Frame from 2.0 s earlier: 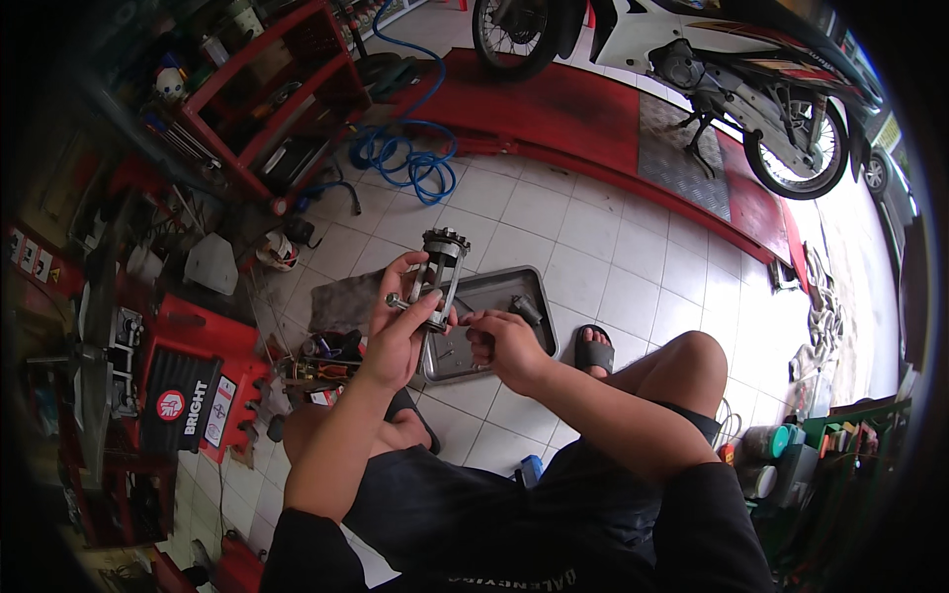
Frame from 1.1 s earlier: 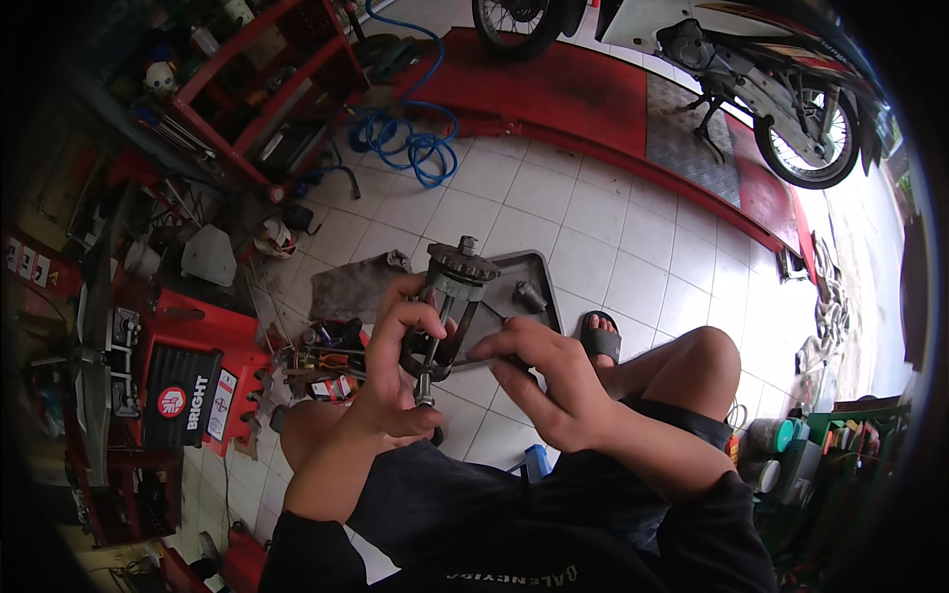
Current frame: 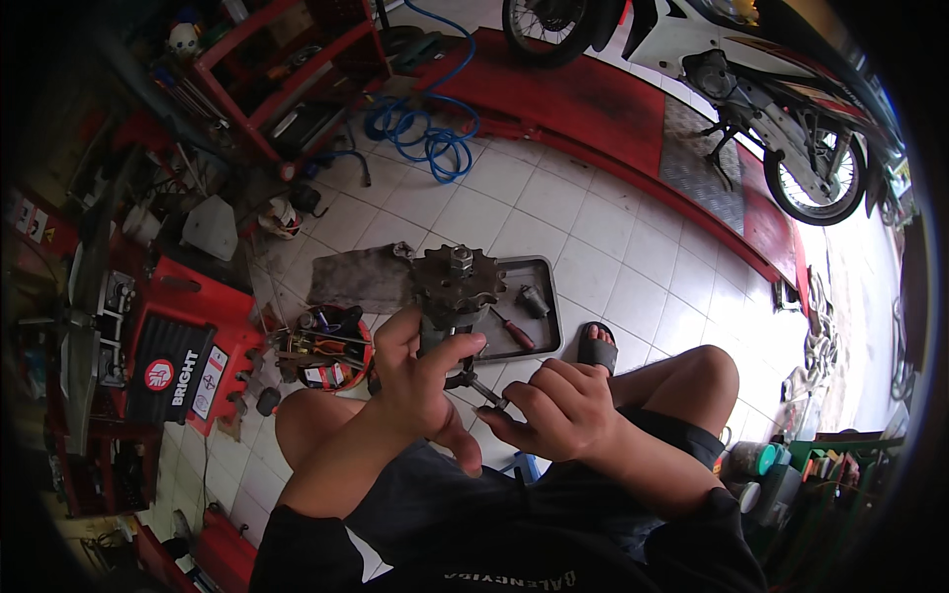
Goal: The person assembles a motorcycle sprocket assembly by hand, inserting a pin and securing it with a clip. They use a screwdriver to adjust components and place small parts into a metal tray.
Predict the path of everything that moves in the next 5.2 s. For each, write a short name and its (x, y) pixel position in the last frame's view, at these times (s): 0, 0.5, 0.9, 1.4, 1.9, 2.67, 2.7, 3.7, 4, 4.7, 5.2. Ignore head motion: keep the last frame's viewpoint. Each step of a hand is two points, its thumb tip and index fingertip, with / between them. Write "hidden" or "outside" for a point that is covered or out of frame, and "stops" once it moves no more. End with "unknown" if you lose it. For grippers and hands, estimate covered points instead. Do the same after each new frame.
metal sprocket assembly with side bolt: (452, 308) (452, 307) (457, 309) (452, 303) (473, 318) (510, 333) (511, 333) (529, 344) (533, 351) stops
left hand: (476, 475)/(468, 332) (479, 473)/(467, 327) (483, 475)/(472, 332) (488, 460)/(470, 325) (500, 463)/(488, 340) (542, 445)/(513, 362) (541, 444)/(511, 363) (540, 428)/(529, 371) (537, 427)/(536, 377) (534, 430)/(539, 376) (538, 436)/(534, 373)
right hand: (495, 405)/(512, 388) (488, 407)/(510, 382) (489, 408)/(506, 384) (481, 410)/(504, 382) (525, 361)/(513, 326) (515, 392)/(502, 384) (516, 393)/(503, 384) (514, 402)/(517, 395) (510, 409)/(511, 399) (517, 414)/(507, 406) (519, 422)/(510, 415)

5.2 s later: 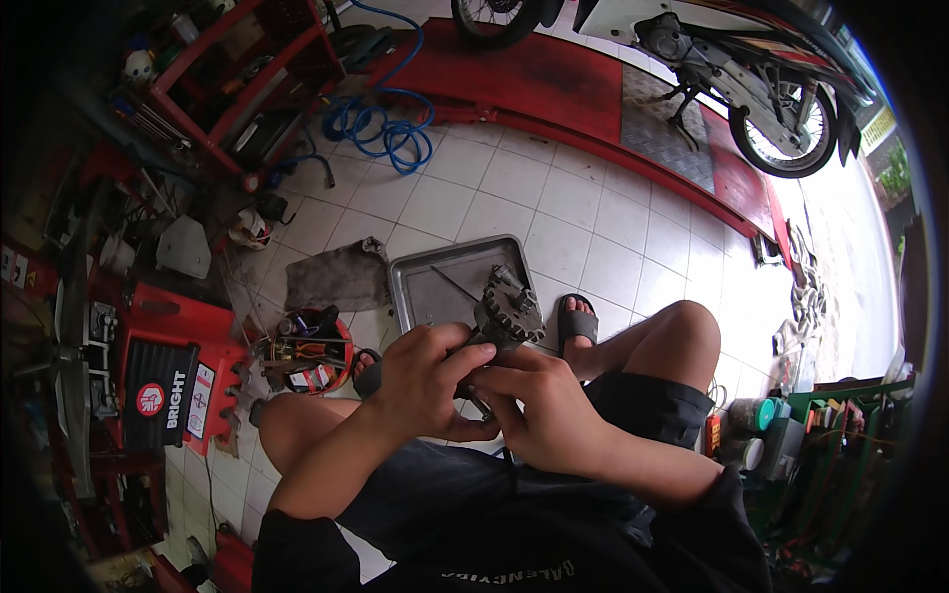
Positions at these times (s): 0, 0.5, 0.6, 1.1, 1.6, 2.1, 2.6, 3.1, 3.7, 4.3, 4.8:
metal sprocket assembly with side bolt: (497, 326) (496, 329) (496, 331) (498, 335) (495, 338) (481, 326) (309, 265) (325, 287) (336, 257) (393, 265) (428, 275)
small metal pin: hidden hidden hidden hidden hidden (499, 355) (528, 276) hidden hidden hidden hidden
left hand: (511, 408)/(491, 342) (505, 407)/(489, 346) (505, 409)/(489, 347) (511, 419)/(487, 351) (510, 419)/(486, 356) (498, 406)/(466, 341) (254, 278)/(291, 234) (273, 273)/(316, 274) (292, 260)/(331, 259) (387, 274)/(404, 259) (428, 295)/(441, 267)
right hand: (487, 396)/(477, 389) (489, 394)/(474, 384) (490, 398)/(474, 385) (489, 415)/(476, 382) (489, 407)/(479, 382) (506, 362)/(498, 346) (537, 280)/(528, 282) (457, 295)/(459, 294) (439, 285)/(441, 282) (443, 267)/(433, 257) (463, 315)/(467, 286)

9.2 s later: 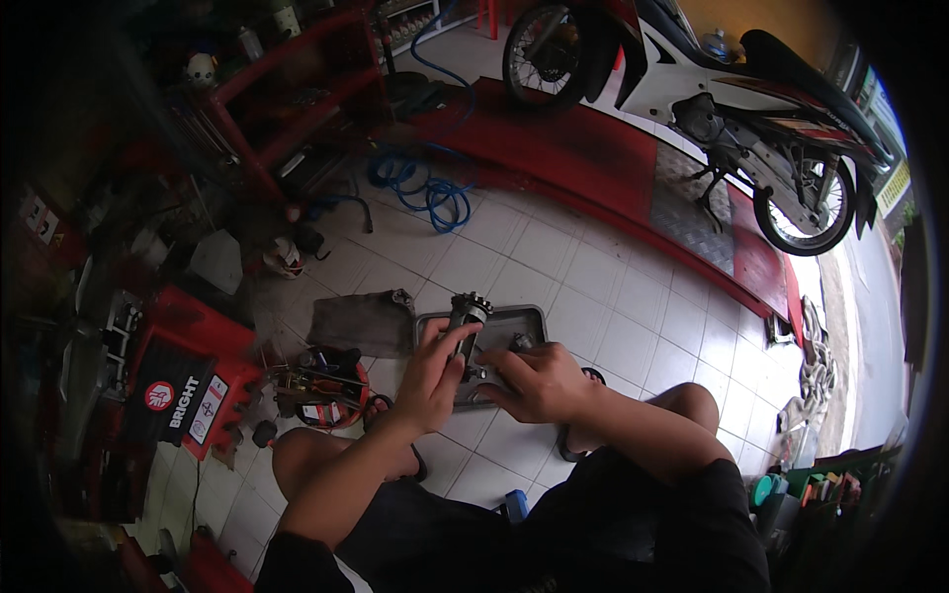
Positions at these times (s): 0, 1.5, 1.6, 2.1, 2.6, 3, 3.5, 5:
metal sprocket assembly with side bolt: (466, 329) (468, 326) (471, 325) (443, 337) (435, 356) (455, 354) (454, 341) (425, 348)
left hand: (461, 359)/(479, 326) (460, 359)/(477, 321) (461, 360)/(477, 320) (457, 399)/(436, 358) (452, 407)/(435, 388) (457, 401)/(450, 382) (453, 400)/(420, 356) (428, 410)/(388, 383)
right hand: (492, 384)/(494, 366) (483, 383)/(484, 369) (485, 381)/(484, 369) (489, 407)/(486, 394) (481, 412)/(490, 398) (482, 419)/(492, 396) (477, 417)/(486, 391) (486, 396)/(466, 384)

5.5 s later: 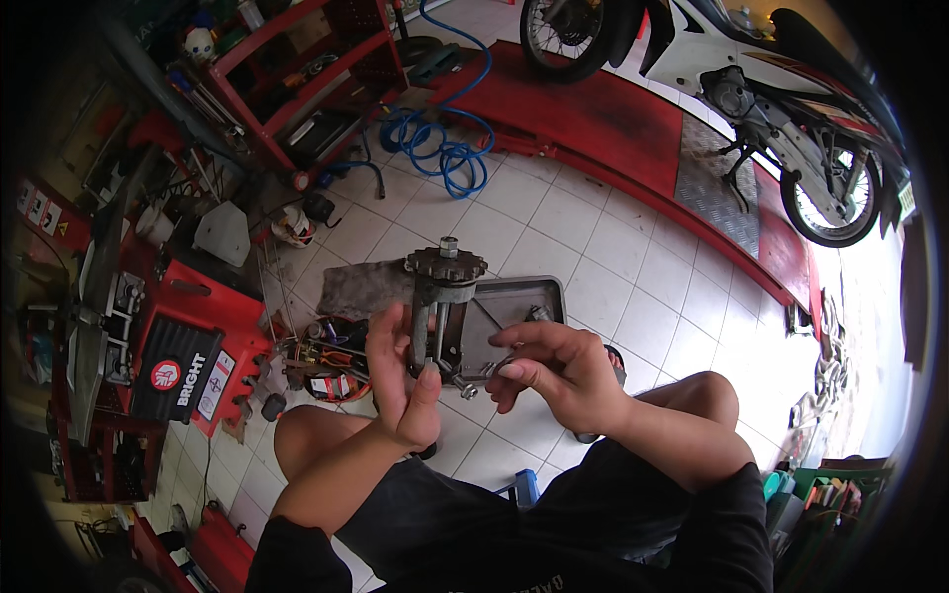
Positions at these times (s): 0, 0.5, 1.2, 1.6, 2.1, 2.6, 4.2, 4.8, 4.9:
metal sprocket assembly with side bolt: (440, 307) (461, 339) (513, 345) (515, 342) (507, 333) (456, 299) (444, 305) (441, 299) (439, 295)
left hand: (434, 375)/(390, 302) (460, 427)/(414, 336) (504, 407)/(490, 355) (503, 406)/(490, 355) (499, 400)/(479, 347) (477, 367)/(438, 325) (463, 362)/(428, 330) stops
right hand: (508, 373)/(493, 338) (510, 393)/(500, 371) (543, 397)/(513, 378) (531, 399)/(512, 380) (541, 382)/(527, 369) (505, 364)/(506, 359) (505, 343)/(496, 378) (521, 355)/(503, 339) (529, 354)/(505, 325)

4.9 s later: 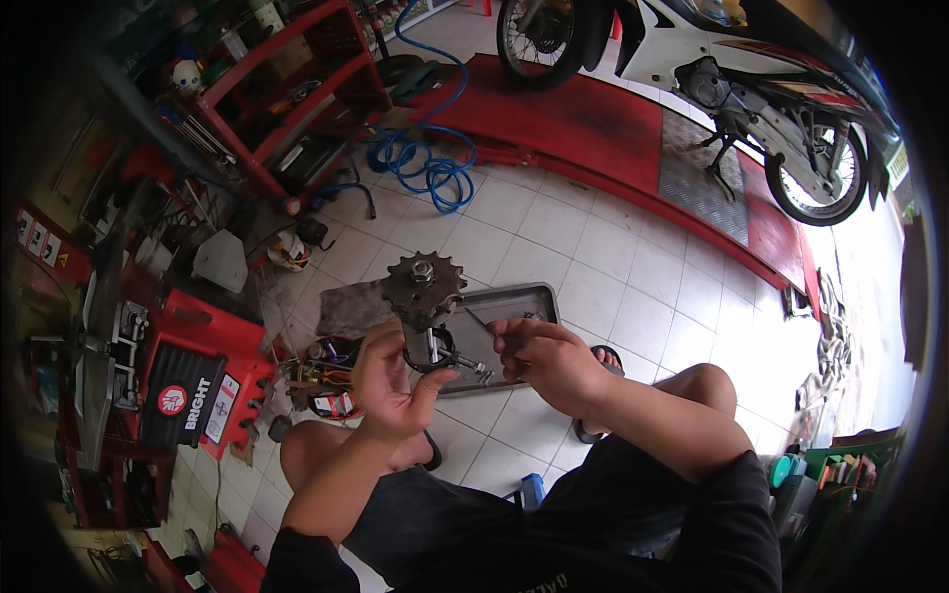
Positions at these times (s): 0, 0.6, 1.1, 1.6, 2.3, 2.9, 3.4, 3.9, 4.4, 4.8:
metal sprocket assembly with side bolt: (424, 307) (475, 326) (476, 321) (492, 331) (500, 332) (493, 335) (473, 346) (466, 337) (437, 330) (434, 336)
left hand: (450, 373)/(411, 335) (480, 402)/(451, 352) (488, 398)/(457, 346) (497, 402)/(470, 358) (498, 402)/(472, 358) (491, 402)/(462, 362) (482, 402)/(453, 369) (475, 403)/(441, 368) (467, 402)/(426, 365) (470, 404)/(429, 373)
right hand: (516, 358)/(492, 331) (519, 350)/(517, 326) (526, 336)/(507, 327) (523, 378)/(501, 365) (516, 376)/(503, 363) (506, 379)/(495, 369) (477, 380)/(485, 366) (489, 386)/(496, 366) (493, 407)/(492, 388) (495, 407)/(493, 394)

